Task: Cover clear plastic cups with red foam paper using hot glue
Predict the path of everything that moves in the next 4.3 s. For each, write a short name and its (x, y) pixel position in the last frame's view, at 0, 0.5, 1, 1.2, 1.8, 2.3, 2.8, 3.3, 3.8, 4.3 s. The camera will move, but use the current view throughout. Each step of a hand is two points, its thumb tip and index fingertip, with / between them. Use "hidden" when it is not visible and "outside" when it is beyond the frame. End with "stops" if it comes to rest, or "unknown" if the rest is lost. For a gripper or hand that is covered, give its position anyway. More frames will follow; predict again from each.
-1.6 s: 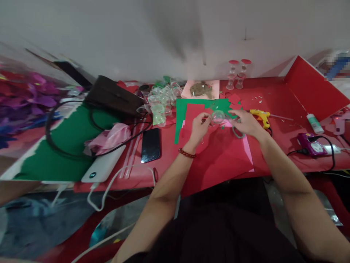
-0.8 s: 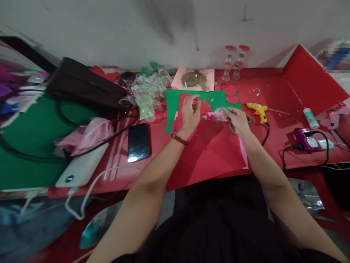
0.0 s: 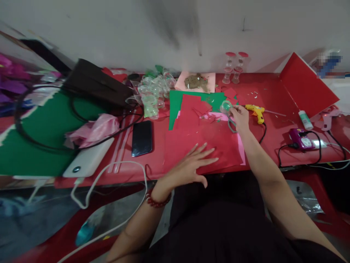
clear plastic cup: (226, 107) (208, 115) (208, 116) (209, 116) (210, 114) (214, 120) (212, 116) (203, 108) (194, 78) hidden
gray-green handled scissors: (231, 121) (231, 121) (231, 121) (231, 121) (231, 121) (231, 121) (231, 121) (231, 121) (231, 121) (236, 109)
left hand: (208, 180)/(217, 157) (215, 119)/(212, 107) (213, 121)/(212, 109) (214, 121)/(213, 109) (212, 119)/(211, 108) (217, 126)/(216, 115) (214, 122)/(212, 113) (205, 111)/(200, 107) (197, 80)/(194, 75) unknown
right hand: (230, 108)/(230, 107) (214, 119)/(211, 120) (213, 120)/(211, 123) (212, 118)/(213, 121) (222, 116)/(224, 117) (217, 120)/(217, 120) (221, 114)/(222, 119) (221, 119)/(219, 114) (224, 117)/(221, 120) (230, 116)/(226, 116)

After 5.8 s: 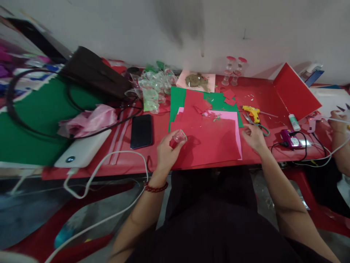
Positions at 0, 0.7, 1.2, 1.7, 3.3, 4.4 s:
clear plastic cup: (179, 138) (181, 138) (169, 112) (185, 110) stops
red foam paper offcut: (202, 105) (202, 105) (202, 105) (203, 106) (248, 97) hidden
left hand: (184, 140)/(180, 131) (186, 141)/(181, 133) (175, 113)/(167, 106) (188, 108)/(184, 105) stops
right hand: (244, 132)/(243, 125) (230, 136)/(230, 127) (234, 133)/(239, 119) (204, 106)/(205, 105) (239, 97)/(247, 91) unknown

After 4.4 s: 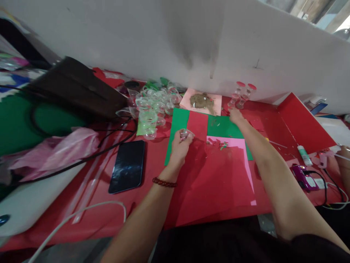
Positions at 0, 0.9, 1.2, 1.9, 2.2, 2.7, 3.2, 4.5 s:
clear plastic cup: (186, 135) (203, 139) (211, 146) (217, 148) (218, 145) (213, 142) (216, 148) (215, 148)
left hand: (191, 134)/(186, 130) (208, 148)/(204, 132) (212, 154)/(214, 139) (220, 155)/(220, 146) (220, 141)/(222, 139) (210, 137)/(213, 136) (225, 153)/(220, 146) (227, 155)/(219, 147)

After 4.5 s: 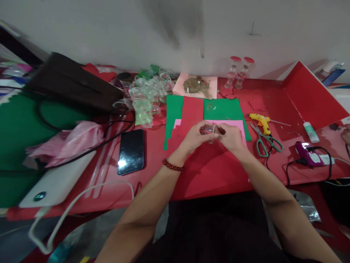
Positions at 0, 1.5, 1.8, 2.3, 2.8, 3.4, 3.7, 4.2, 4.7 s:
clear plastic cup: (211, 131) (206, 122) (206, 122) (197, 117) (195, 113) (198, 116) (195, 113) (201, 119) (202, 122)
yellow hot glue gun: (261, 121) (261, 121) (261, 121) (261, 121) (261, 121) (289, 101) (257, 107) (246, 116) (238, 123)
left hand: (220, 136)/(213, 129) (208, 127)/(205, 116) (208, 124)/(206, 116) (199, 116)/(195, 111) (192, 110)/(190, 106) (197, 114)/(194, 109) (196, 115)/(192, 108) (199, 115)/(199, 115) (201, 121)/(202, 116)
right hand: (214, 133)/(217, 135) (221, 126)/(219, 129) (218, 125)/(216, 130) (251, 128)/(250, 124) (261, 127)/(264, 126) (285, 112)/(285, 105) (245, 116)/(250, 112) (233, 124)/(238, 126) (225, 131)/(224, 129)

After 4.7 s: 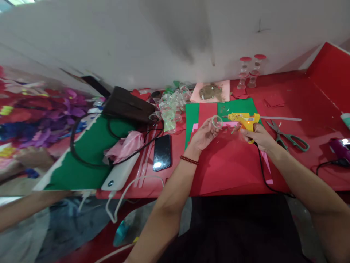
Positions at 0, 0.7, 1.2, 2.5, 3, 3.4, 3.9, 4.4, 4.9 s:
left hand: (215, 123)/(216, 118) (208, 116)/(213, 117) (215, 123)/(216, 120) (216, 125)/(216, 121) (207, 122)/(212, 120) (206, 119)/(211, 119) (206, 117)/(206, 120) (209, 119)/(210, 117) (215, 124)/(214, 119)
right hand: (237, 131)/(237, 128) (233, 123)/(235, 135) (235, 128)/(237, 138) (234, 126)/(240, 139) (234, 126)/(240, 139) (234, 128)/(241, 140) (231, 131)/(240, 144) (229, 133)/(239, 145) (233, 130)/(240, 143)

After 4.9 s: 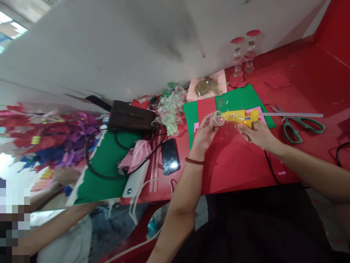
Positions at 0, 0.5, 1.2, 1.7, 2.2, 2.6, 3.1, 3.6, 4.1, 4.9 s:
clear plastic cup: (218, 118) (218, 118) (216, 117) (215, 116) (214, 116) (213, 115) (212, 115) (215, 115) (216, 117) (211, 115)
left hand: (215, 119)/(213, 114) (214, 121)/(212, 114) (212, 116)/(209, 109) (212, 118)/(208, 110) (211, 118)/(208, 112) (211, 116)/(206, 109) (210, 117)/(205, 112) (213, 117)/(208, 112) (215, 118)/(211, 112) (209, 116)/(204, 111)
right hand: (233, 123)/(244, 135) (231, 124)/(244, 137) (231, 127)/(240, 136) (231, 127)/(243, 138) (230, 127)/(242, 136) (232, 126)/(245, 137) (231, 126)/(242, 136) (230, 128)/(236, 134) (230, 128)/(238, 136) (231, 126)/(244, 137)

